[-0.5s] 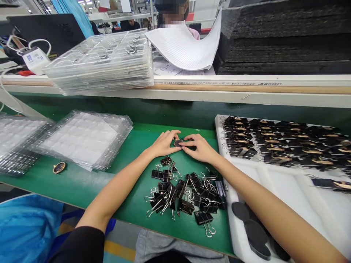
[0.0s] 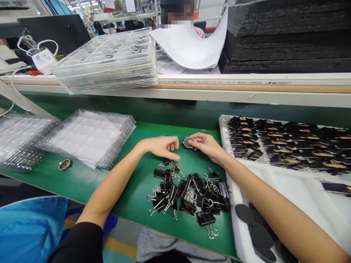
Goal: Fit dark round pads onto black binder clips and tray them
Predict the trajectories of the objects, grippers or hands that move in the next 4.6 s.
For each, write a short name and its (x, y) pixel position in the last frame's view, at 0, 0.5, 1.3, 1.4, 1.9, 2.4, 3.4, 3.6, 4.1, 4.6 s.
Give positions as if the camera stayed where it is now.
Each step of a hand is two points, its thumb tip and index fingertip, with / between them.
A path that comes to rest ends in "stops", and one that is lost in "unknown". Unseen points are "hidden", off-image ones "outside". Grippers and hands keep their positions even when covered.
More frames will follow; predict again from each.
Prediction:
rose-gold watch case: (188, 143) (188, 142) (186, 144) (186, 145) (185, 149) (184, 153) (187, 143) (197, 133) (190, 146) (188, 148)
dark round pad: (189, 142) (189, 142) (186, 144) (186, 145) (185, 150) (184, 153) (188, 141) (197, 132) (190, 147) (187, 149)
black binder clip: (167, 162) (169, 155) (179, 139) (179, 138) (184, 139) (185, 143) (184, 142) (195, 128) (190, 139) (189, 143)
black binder clip: (175, 167) (175, 167) (175, 167) (175, 167) (175, 167) (175, 167) (175, 167) (175, 167) (176, 144) (180, 144)
left hand: (179, 162)/(178, 151) (172, 150)/(173, 149) (182, 141)/(177, 139) (182, 142)/(180, 138) (182, 135)/(178, 140) (183, 142)/(171, 147) (120, 147)/(109, 151) (134, 148)/(129, 153) (175, 140)/(172, 146) (179, 134)/(178, 138)
right hand: (186, 142)/(188, 140) (186, 142)/(187, 138) (186, 145)/(185, 140) (186, 145)/(185, 141) (185, 149)/(183, 145) (184, 154)/(183, 150) (187, 142)/(187, 138) (195, 132)/(199, 127) (189, 145)/(186, 140) (186, 150)/(184, 143)

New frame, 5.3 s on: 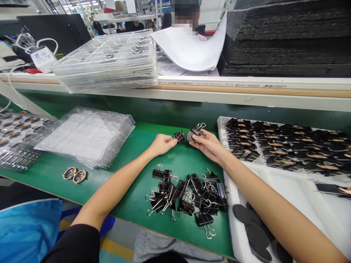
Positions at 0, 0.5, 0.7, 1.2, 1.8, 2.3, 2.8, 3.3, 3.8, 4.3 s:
rose-gold watch case: (192, 136) (191, 138) (192, 138) (190, 139) (186, 143) (184, 140) (182, 145) (224, 145) outside outside
dark round pad: (191, 136) (191, 137) (191, 137) (190, 137) (186, 139) (185, 137) (182, 142) (225, 142) outside outside
black binder clip: (196, 130) (198, 134) (198, 134) (196, 136) (192, 143) (191, 140) (187, 144) (237, 145) outside outside
black binder clip: (179, 136) (184, 141) (184, 140) (184, 140) (179, 143) (178, 140) (177, 144) (215, 145) outside outside
left hand: (177, 140)/(168, 147) (181, 147)/(171, 152) (181, 146)/(171, 151) (181, 146)/(171, 151) (180, 134)/(177, 141) (178, 135)/(176, 133) (180, 142)/(178, 142) (171, 128)/(174, 128) (180, 136)/(179, 133) (180, 136)/(180, 135)
right hand: (191, 137)/(194, 132) (190, 138)/(194, 134) (190, 137)/(192, 134) (189, 140)/(190, 136) (187, 146)/(190, 135) (188, 138)/(189, 136) (184, 145)/(183, 143) (230, 148)/(225, 145) outside outside

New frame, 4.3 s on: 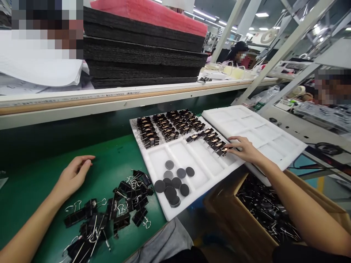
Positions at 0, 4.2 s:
right hand: (226, 149)/(224, 148) (96, 162)/(103, 161)

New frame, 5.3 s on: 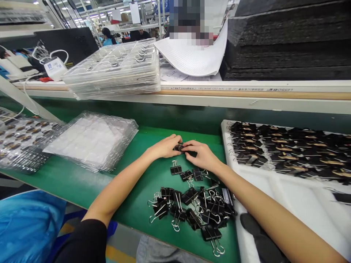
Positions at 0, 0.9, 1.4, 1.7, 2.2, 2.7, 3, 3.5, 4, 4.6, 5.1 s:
rose-gold watch case: (179, 148) (179, 151) (180, 154) (186, 149) (186, 148) (192, 141) (189, 144) (188, 144) (197, 137) (194, 140) (204, 138)
dark round pad: (182, 147) (180, 151) (180, 153) (186, 149) (186, 147) (193, 139) (190, 144) (188, 144) (197, 136) (194, 139) (204, 134)
black binder clip: (176, 170) (176, 170) (176, 170) (176, 170) (176, 170) (177, 147) (186, 138) (188, 135) (185, 136) (188, 138) (205, 140)
left hand: (179, 152)/(181, 146) (178, 158)/(180, 148) (180, 157)/(188, 146) (186, 154)/(194, 136) (186, 148)/(184, 137) (178, 145)/(171, 146) (186, 136)/(177, 140) (188, 138)/(182, 134) (180, 136)/(180, 133) (183, 137)/(182, 135) (152, 162)/(148, 154)
right hand: (187, 153)/(180, 152) (187, 154)/(180, 153) (186, 150)/(186, 148) (186, 145)/(187, 138) (184, 149)/(183, 144) (191, 141)/(191, 137) (189, 144)/(187, 140) (187, 145)/(187, 140) (193, 137)/(196, 133) (190, 140)/(192, 136) (202, 128)/(204, 131)

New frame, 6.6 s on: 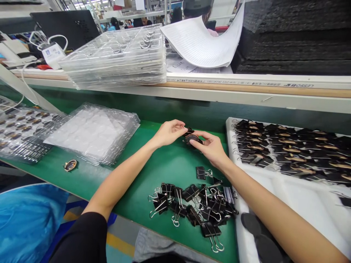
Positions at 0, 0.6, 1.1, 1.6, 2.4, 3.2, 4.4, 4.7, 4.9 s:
rose-gold watch case: (192, 140) (193, 139) (190, 142) (187, 148) (185, 147) (185, 147) (184, 147) (184, 146) (190, 145)
dark round pad: (192, 139) (194, 138) (191, 141) (187, 147) (185, 147) (185, 147) (184, 146) (185, 144) (191, 142)
black binder clip: (200, 142) (201, 141) (199, 142) (195, 146) (192, 146) (191, 147) (190, 149) (191, 148) (198, 151)
black binder clip: (189, 131) (187, 135) (178, 144) (177, 144) (178, 144) (179, 144) (178, 144) (178, 143) (184, 138)
left hand: (188, 131)/(185, 126) (185, 131)/(184, 127) (179, 137)/(172, 137) (181, 122)/(177, 126) (175, 123)/(173, 127) stops
right hand: (190, 140)/(191, 135) (191, 140)/(191, 136) (189, 141)/(189, 138) (189, 146)/(186, 145) (188, 145)/(185, 145) (189, 144)/(185, 145) (182, 152)/(181, 144) (182, 149)/(181, 145) (191, 144)/(187, 149)

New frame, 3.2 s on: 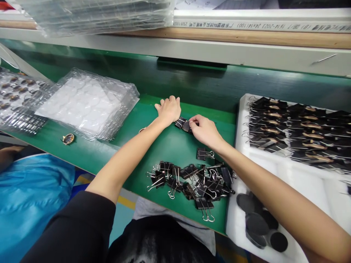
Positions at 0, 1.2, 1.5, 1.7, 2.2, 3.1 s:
rose-gold watch case: (187, 126) (185, 125) (186, 124) (194, 123) (196, 132) outside
dark round pad: (187, 126) (185, 125) (187, 123) (195, 120) (197, 128) outside
black binder clip: (194, 126) (192, 128) (194, 127) (202, 130) (206, 134) outside
black binder clip: (180, 123) (179, 123) (180, 121) (187, 115) (188, 130) outside
right hand: (191, 123)/(187, 123) (183, 131)/(183, 122) (184, 127)/(183, 123) (195, 122)/(189, 128) (195, 143)/(194, 135) outside

